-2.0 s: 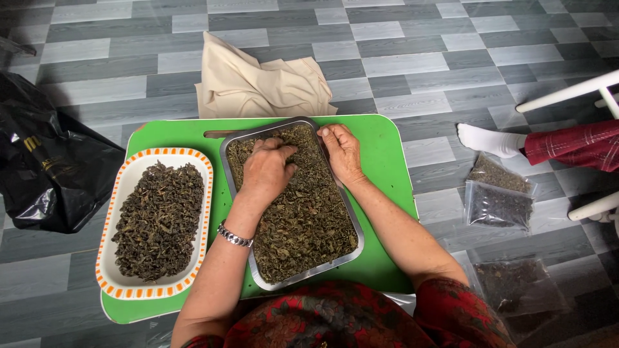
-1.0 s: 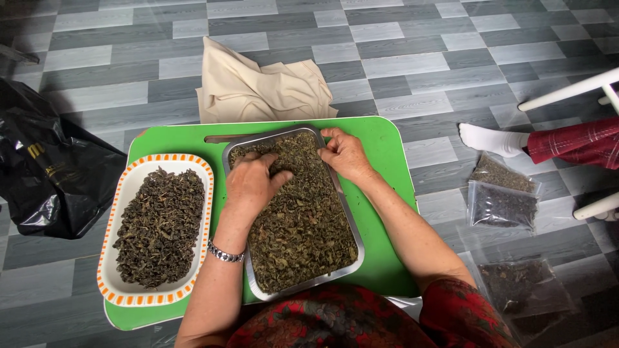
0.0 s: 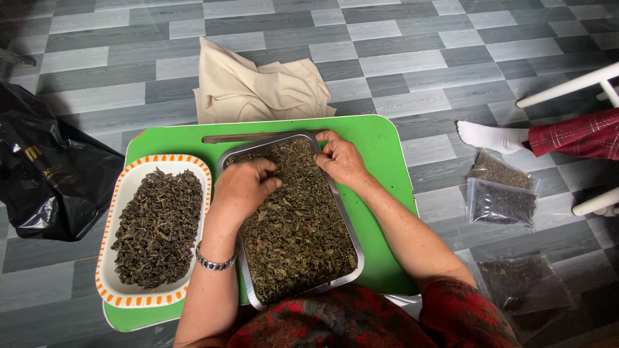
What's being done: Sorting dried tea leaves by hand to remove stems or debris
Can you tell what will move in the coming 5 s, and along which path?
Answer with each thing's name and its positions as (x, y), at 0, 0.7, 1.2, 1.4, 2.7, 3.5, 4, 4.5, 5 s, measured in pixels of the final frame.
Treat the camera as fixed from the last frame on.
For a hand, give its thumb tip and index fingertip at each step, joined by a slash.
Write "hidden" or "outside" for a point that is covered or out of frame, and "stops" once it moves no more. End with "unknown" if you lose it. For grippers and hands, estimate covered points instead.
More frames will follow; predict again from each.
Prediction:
left hand: (277, 183)/(276, 169) (267, 172)/(269, 161) (291, 195)/(294, 178) (290, 186)/(294, 174) (253, 154)/(288, 154) (256, 154)/(291, 155) stops
right hand: (319, 158)/(318, 141) (317, 158)/(317, 142) (317, 158)/(317, 141) (317, 158)/(317, 142) (298, 171)/(295, 168) (298, 174)/(293, 168) (301, 167)/(300, 166) (303, 176)/(290, 178) (296, 182)/(287, 178)

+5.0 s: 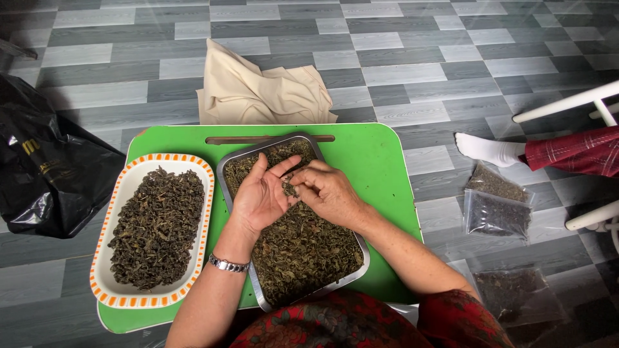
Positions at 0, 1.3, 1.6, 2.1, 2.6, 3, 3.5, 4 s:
left hand: (261, 155)/(300, 158) (243, 155)/(292, 151) (241, 154)/(292, 150) (245, 153)/(294, 150) (234, 156)/(283, 146) (236, 156)/(285, 146) (236, 156)/(285, 146) (239, 157)/(290, 149)

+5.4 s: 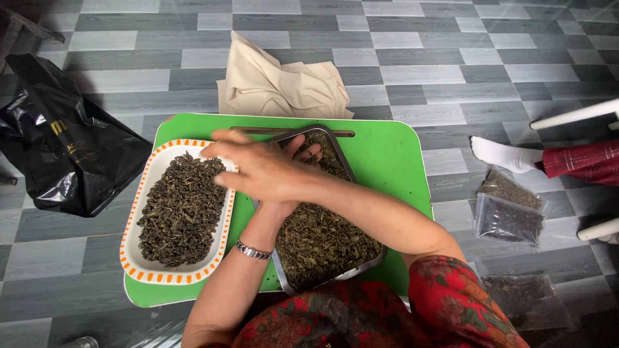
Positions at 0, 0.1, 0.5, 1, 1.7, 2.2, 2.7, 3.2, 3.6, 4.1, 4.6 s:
white dish with orange-striped rim: (181, 211) (181, 211) (181, 211) (181, 211) (185, 211) (207, 221) (212, 220) (212, 208) stops
left hand: (287, 133)/(311, 133) (292, 146)/(311, 140) (354, 200)/(337, 150) (185, 192)/(169, 173) (132, 233)/(128, 221) (161, 255)/(152, 240) (169, 246)/(157, 231) (177, 225)/(149, 210) (297, 231)/(305, 225) (323, 254)/(331, 248) (329, 253)/(333, 247)
right hand: (220, 176)/(203, 153) (252, 157)/(239, 129) (364, 148)/(366, 136) (350, 177)/(353, 160) (351, 190)/(354, 173) (353, 192)/(356, 176) (353, 179)/(356, 168) (354, 188)/(358, 171) (329, 178)/(331, 164) (300, 179)/(297, 172) (290, 225)/(277, 216)

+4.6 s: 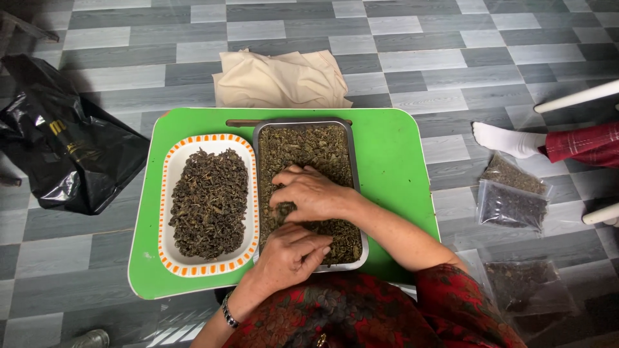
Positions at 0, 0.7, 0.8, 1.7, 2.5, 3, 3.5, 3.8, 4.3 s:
left hand: (328, 247)/(332, 241) (271, 270)/(284, 262) (293, 279)/(297, 277) (296, 275)/(297, 273) (288, 204)/(290, 184) (305, 192)/(299, 154) (310, 192)/(298, 156) (307, 193)/(295, 154) (308, 184)/(303, 152)
right hand: (290, 219)/(276, 211) (288, 272)/(275, 251) (290, 273)/(275, 245) (296, 250)/(277, 246) (323, 184)/(314, 147) (328, 182)/(324, 168) (325, 177)/(324, 179) (323, 186)/(319, 159) (315, 184)/(306, 159)

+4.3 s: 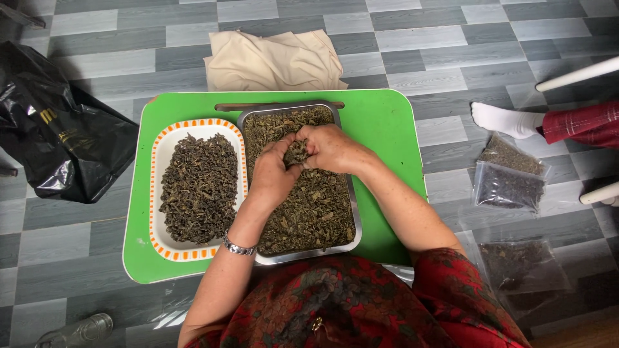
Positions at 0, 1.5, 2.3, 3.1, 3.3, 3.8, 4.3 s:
handful of dried tea leaves: (296, 153) (282, 173) (282, 174) stops
left hand: (299, 165)/(294, 133) (261, 154)/(283, 141) (258, 155)/(283, 143) (242, 154)/(271, 137) stops
right hand: (307, 165)/(297, 140) (301, 165)/(299, 164) (293, 156)/(297, 155) (296, 140)/(288, 143) (294, 157)/(288, 158) (294, 163)/(288, 157) (293, 158)/(291, 159)

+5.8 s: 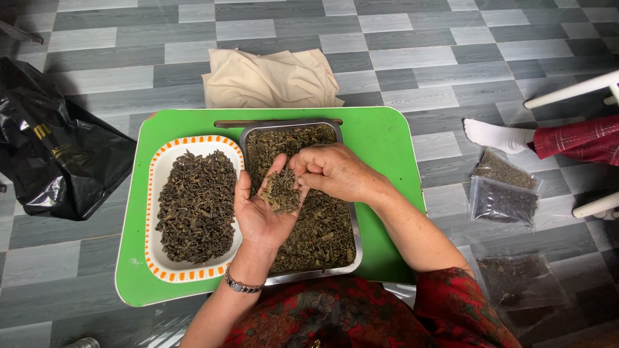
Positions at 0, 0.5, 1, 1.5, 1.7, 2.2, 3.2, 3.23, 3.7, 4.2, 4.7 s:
handful of dried tea leaves: (281, 191) (284, 193) (282, 194) (282, 195) (283, 198) (281, 205) (272, 198) (273, 198) (279, 198) (285, 197) (287, 193)
left hand: (243, 171)/(281, 157) (243, 171)/(284, 157) (243, 171)/(285, 155) (242, 171)/(273, 163) (244, 179)/(267, 174) (245, 180)/(268, 176) (240, 177)/(275, 158) (241, 178)/(275, 160) (245, 177)/(277, 159) (245, 174)/(284, 156) (243, 172)/(288, 155)
right hand: (298, 179)/(293, 176) (294, 174)/(290, 176) (307, 147)/(295, 146) (261, 123)/(230, 138) (204, 144)/(187, 152) (176, 176)/(151, 169) (285, 210)/(284, 210) (284, 209)/(283, 207) (288, 194)/(283, 196) (293, 192)/(289, 192) (297, 177)/(303, 177)

